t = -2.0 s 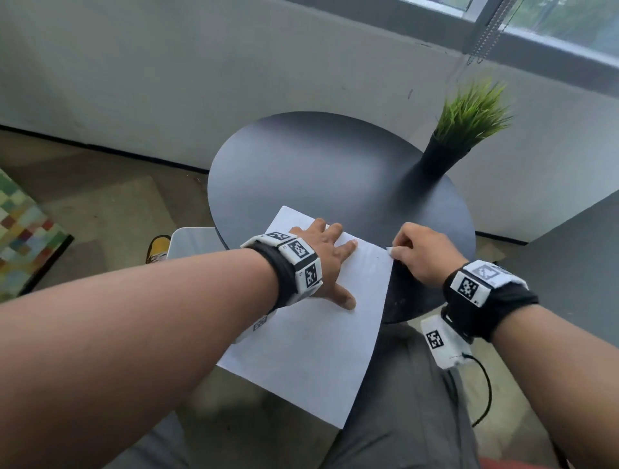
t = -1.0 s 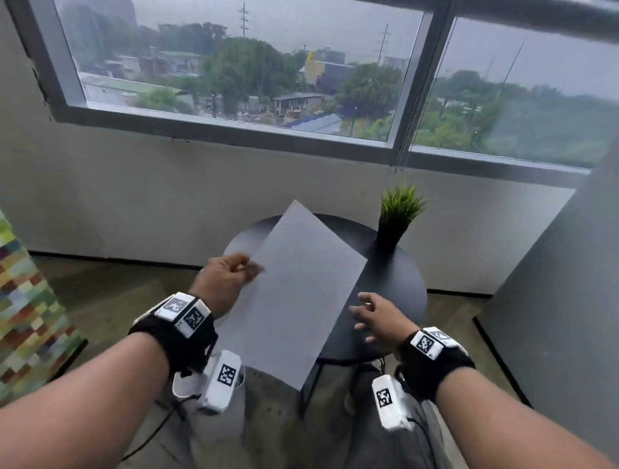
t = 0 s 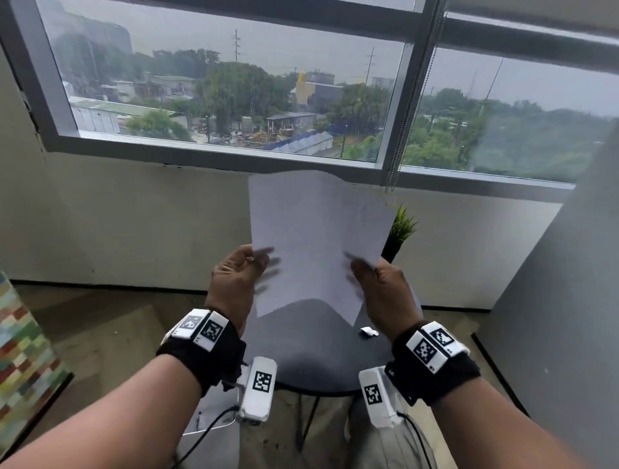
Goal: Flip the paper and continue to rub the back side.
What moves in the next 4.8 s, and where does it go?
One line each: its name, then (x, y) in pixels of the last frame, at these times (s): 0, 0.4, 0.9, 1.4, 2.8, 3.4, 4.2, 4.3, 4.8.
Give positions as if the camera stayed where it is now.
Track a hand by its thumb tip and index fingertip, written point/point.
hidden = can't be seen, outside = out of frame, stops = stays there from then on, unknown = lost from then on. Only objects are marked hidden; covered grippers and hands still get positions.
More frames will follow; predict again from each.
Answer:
white sheet of paper: (314, 242) (310, 300) (301, 366) (311, 358) (315, 339) (309, 327) (309, 327) (309, 327) (317, 323)
small white eraser: (368, 332) (368, 332) (367, 324) (329, 320) (336, 335) (335, 352) (337, 343) (337, 342) (335, 335)
left hand: (265, 256)/(271, 251) (267, 306)/(264, 301) (256, 318)/(240, 334) (292, 357)/(291, 326) (314, 362)/(317, 321) (319, 375)/(328, 321) (319, 377)/(335, 328) (316, 379)/(334, 326) (317, 370)/(323, 323)
right hand: (354, 260)/(351, 261) (346, 290)/(348, 288) (370, 328)/(368, 326) (328, 318)/(328, 316) (335, 332)/(342, 331) (335, 350)/(339, 350) (338, 341)/(342, 341) (318, 364)/(320, 363) (336, 335)/(341, 334)

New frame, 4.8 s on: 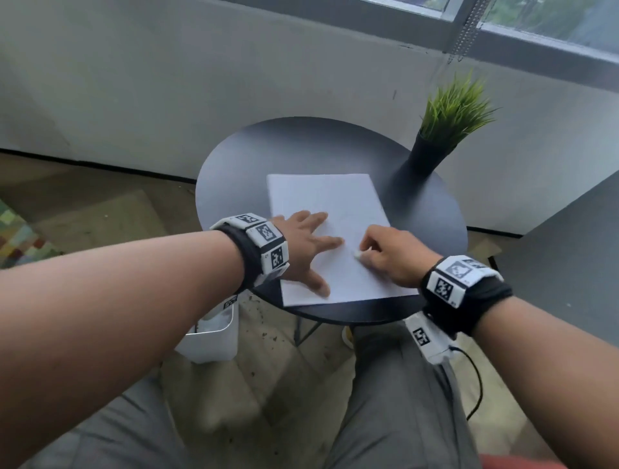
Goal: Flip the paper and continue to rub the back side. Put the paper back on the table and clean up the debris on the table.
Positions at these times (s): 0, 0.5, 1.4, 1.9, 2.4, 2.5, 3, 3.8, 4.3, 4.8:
white sheet of paper: (335, 236) (352, 229) (303, 283) (321, 248) (344, 145) (334, 207) (366, 117) (338, 124) (329, 134) (329, 134)
small white eraser: (358, 254) (338, 271) (416, 259) (416, 259) (416, 259) (416, 257) (413, 243) (408, 224) (407, 191) (407, 191)
left hand: (329, 294)/(342, 236) (316, 288)/(323, 232) (248, 251)/(225, 249) (268, 215)/(265, 219) (245, 163)/(239, 164) (252, 205)/(246, 210) (339, 226)/(337, 156) (324, 176)/(327, 158) (284, 189)/(255, 169) (301, 218)/(282, 183)
right hand: (358, 254)/(364, 252) (338, 266)/(340, 263) (362, 301)/(362, 274) (397, 251)/(412, 226) (422, 199)/(417, 211) (402, 236)/(403, 247) (389, 179)/(393, 182) (410, 229)/(406, 223) (393, 211)/(411, 206) (376, 217)/(397, 209)

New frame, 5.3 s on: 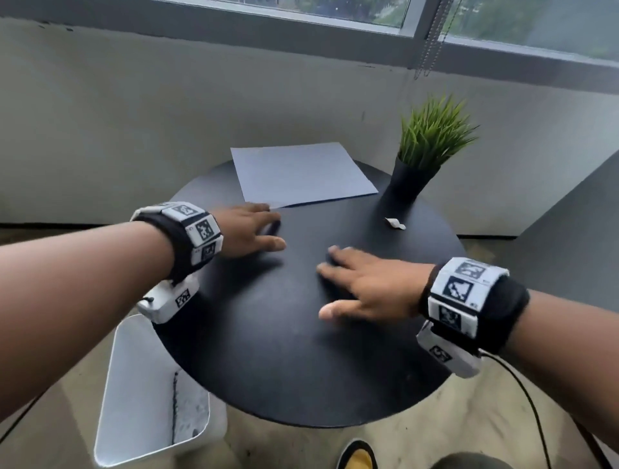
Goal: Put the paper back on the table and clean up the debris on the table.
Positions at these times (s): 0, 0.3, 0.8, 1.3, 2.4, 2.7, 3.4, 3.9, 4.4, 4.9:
white plastic waste bin: (160, 398) (160, 398) (160, 398) (160, 398) (160, 398) (160, 398) (203, 389) (212, 441) (193, 446) (156, 441)
left hand: (282, 244)/(278, 215) (310, 295)/(307, 252) (295, 326)/(301, 304) (297, 326)/(290, 284) (290, 360)/(280, 307) (224, 291)/(226, 258) (157, 404)/(152, 388) (152, 427)/(167, 406) (131, 445)/(157, 404) (107, 449)/(138, 413)
right hand: (326, 313)/(326, 270) (321, 293)/(325, 250) (360, 282)/(350, 261) (369, 298)/(386, 270) (349, 370)/(337, 310) (299, 429)/(313, 340) (351, 360)/(388, 322) (338, 375)/(374, 335) (251, 404)/(283, 342) outside/(174, 379)

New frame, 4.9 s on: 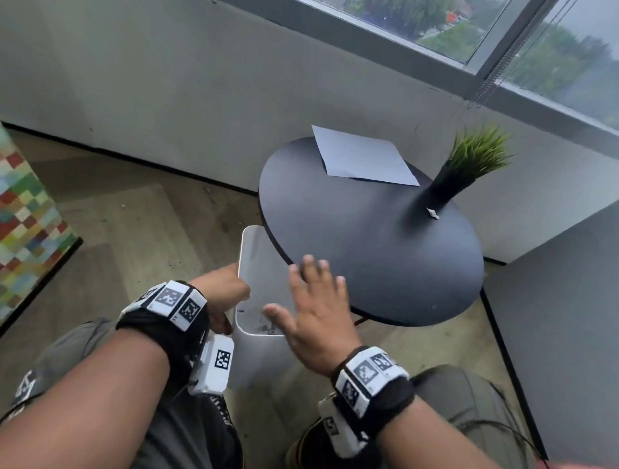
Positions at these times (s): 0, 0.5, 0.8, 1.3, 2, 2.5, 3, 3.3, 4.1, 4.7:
white plastic waste bin: (266, 305) (262, 309) (272, 309) (272, 314) (277, 317) (277, 317) (276, 306) stops
left hand: (241, 298)/(253, 286) (241, 297)/(253, 288) (238, 297)/(249, 286) (246, 301)/(260, 287) (260, 296)/(267, 282) (255, 290)/(263, 280) (244, 285)/(255, 276) (245, 284)/(254, 272) stops
right hand: (270, 307)/(293, 264) (260, 306)/(258, 270) (351, 294)/(366, 267) (382, 269)/(393, 260) (377, 276)/(393, 241) (365, 263)/(380, 233) (347, 240)/(369, 229) (319, 262)/(314, 224) (280, 256)/(272, 215) (316, 242)/(327, 216)

